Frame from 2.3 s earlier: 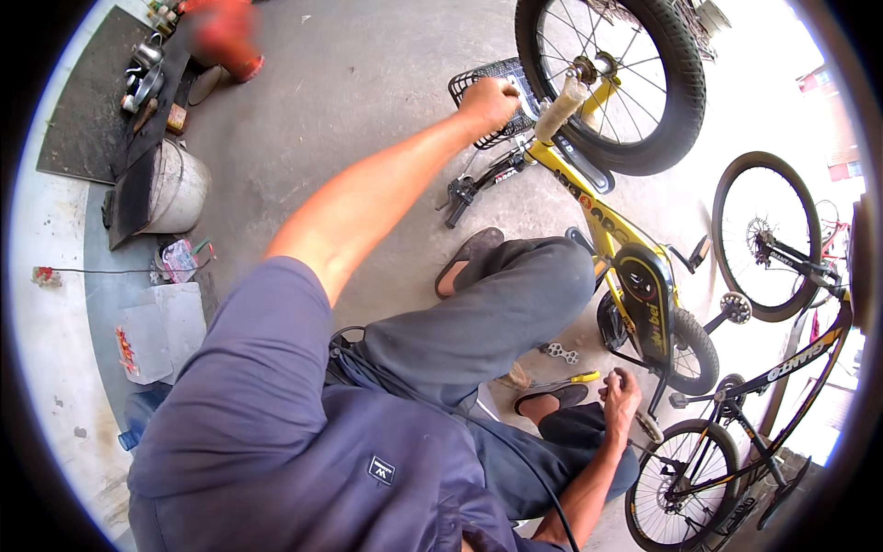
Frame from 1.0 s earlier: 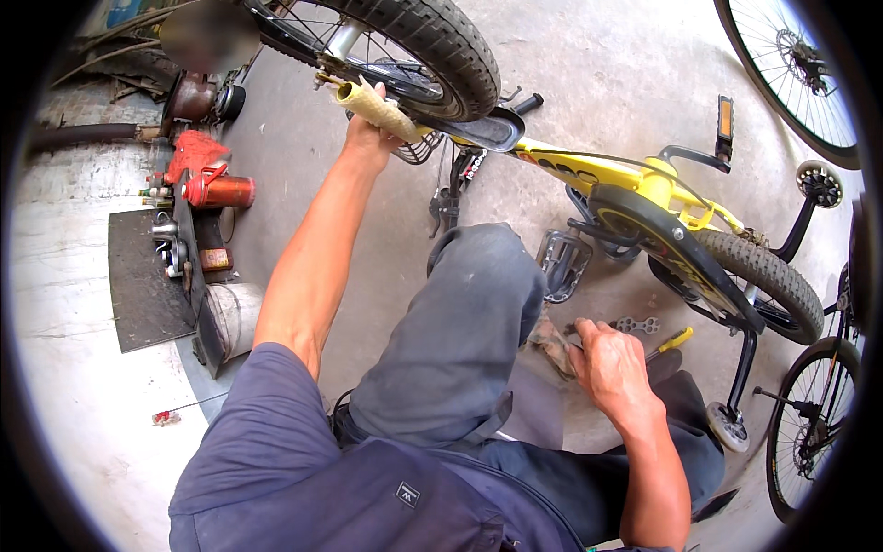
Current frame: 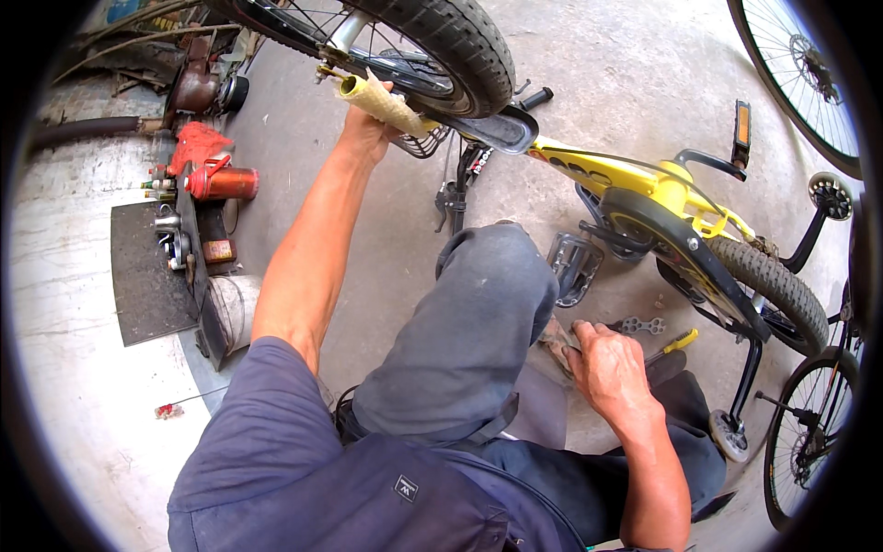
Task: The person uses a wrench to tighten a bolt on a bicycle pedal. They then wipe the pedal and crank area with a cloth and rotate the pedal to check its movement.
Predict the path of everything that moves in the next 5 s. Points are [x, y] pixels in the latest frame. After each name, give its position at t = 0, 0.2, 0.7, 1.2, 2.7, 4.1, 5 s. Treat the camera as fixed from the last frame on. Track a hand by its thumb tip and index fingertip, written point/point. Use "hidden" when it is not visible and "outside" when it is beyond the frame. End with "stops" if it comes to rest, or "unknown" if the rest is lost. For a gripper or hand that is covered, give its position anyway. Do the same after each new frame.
yellow children's bicycle with training wheels: [635, 193] [635, 192] [631, 189] [635, 196] [645, 201] [664, 239] [664, 239]
left hand: [385, 87]/[390, 82] [389, 84]/[395, 85] [334, 74]/[376, 53] [367, 54]/[411, 47] [385, 62]/[414, 54] [330, 93]/[357, 90] [509, 301]/[507, 297]
right hand: [574, 352]/[582, 334] [572, 353]/[583, 336] [575, 354]/[585, 341] [571, 358]/[577, 335] [564, 358]/[570, 341] [599, 328]/[610, 324] [605, 360]/[616, 357]

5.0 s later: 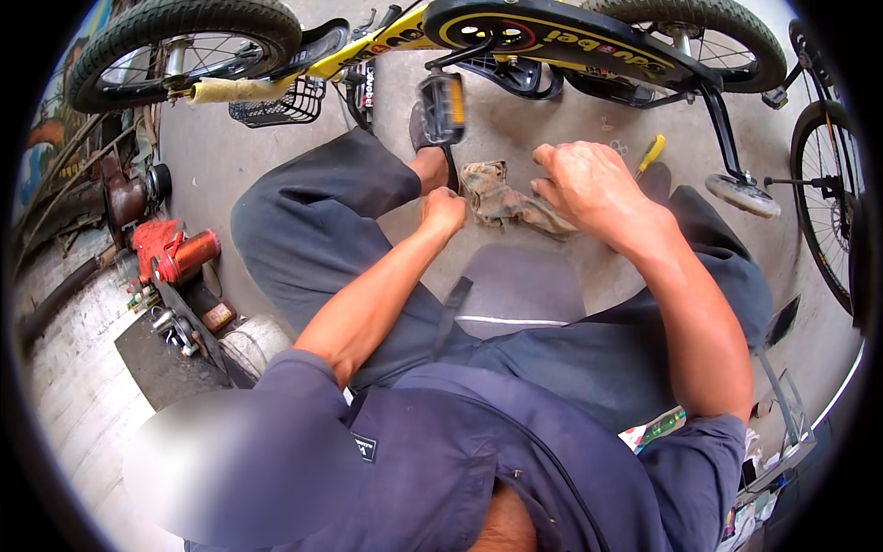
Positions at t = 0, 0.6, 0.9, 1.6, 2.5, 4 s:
yellow children's bicycle with training wheels: [462, 28] [462, 28] [462, 28] [462, 28] [462, 28] [442, 20]
left hand: [458, 197]/[456, 196] [468, 190]/[450, 179] [454, 209]/[453, 214] [485, 145]/[474, 156] [316, 93]/[306, 66] [303, 56]/[290, 48]
right hand: [547, 183]/[559, 176] [572, 221]/[582, 211] [569, 215]/[578, 206] [572, 183]/[587, 173] [569, 173]/[583, 160] [564, 179]/[573, 163]

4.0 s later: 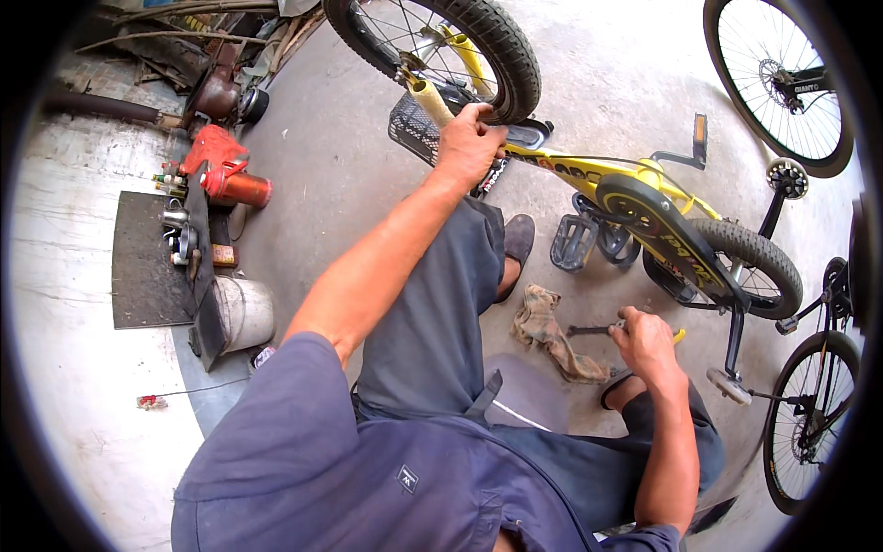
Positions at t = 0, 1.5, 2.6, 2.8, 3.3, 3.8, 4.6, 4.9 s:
left hand: [503, 128]/[492, 112] [532, 111]/[498, 97] [520, 99]/[489, 80] [518, 102]/[487, 83] [521, 92]/[494, 78] [514, 84]/[486, 72] [505, 102]/[482, 83] [508, 121]/[484, 98]
right hand: [615, 330]/[625, 322] [604, 336]/[614, 334] [607, 337]/[609, 338] [599, 337]/[611, 333] [601, 339]/[612, 335] [599, 339]/[611, 337] [619, 343]/[630, 342] [656, 372]/[659, 372]

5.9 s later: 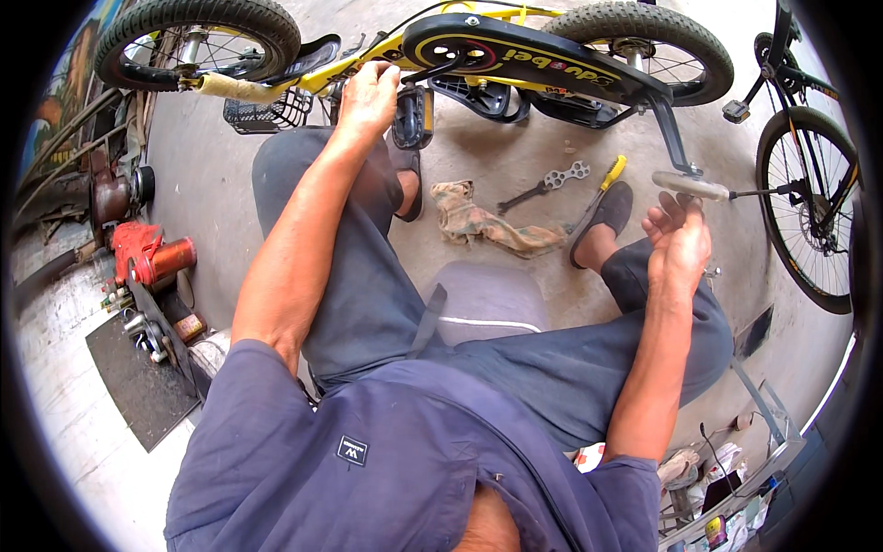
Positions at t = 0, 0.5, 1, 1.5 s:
yellow children's bicycle with training wheels: [444, 47] [446, 45] [452, 46] [465, 43]
left hand: [396, 67]/[391, 67] [397, 43]/[394, 48] outside [418, 1]/[426, 7]

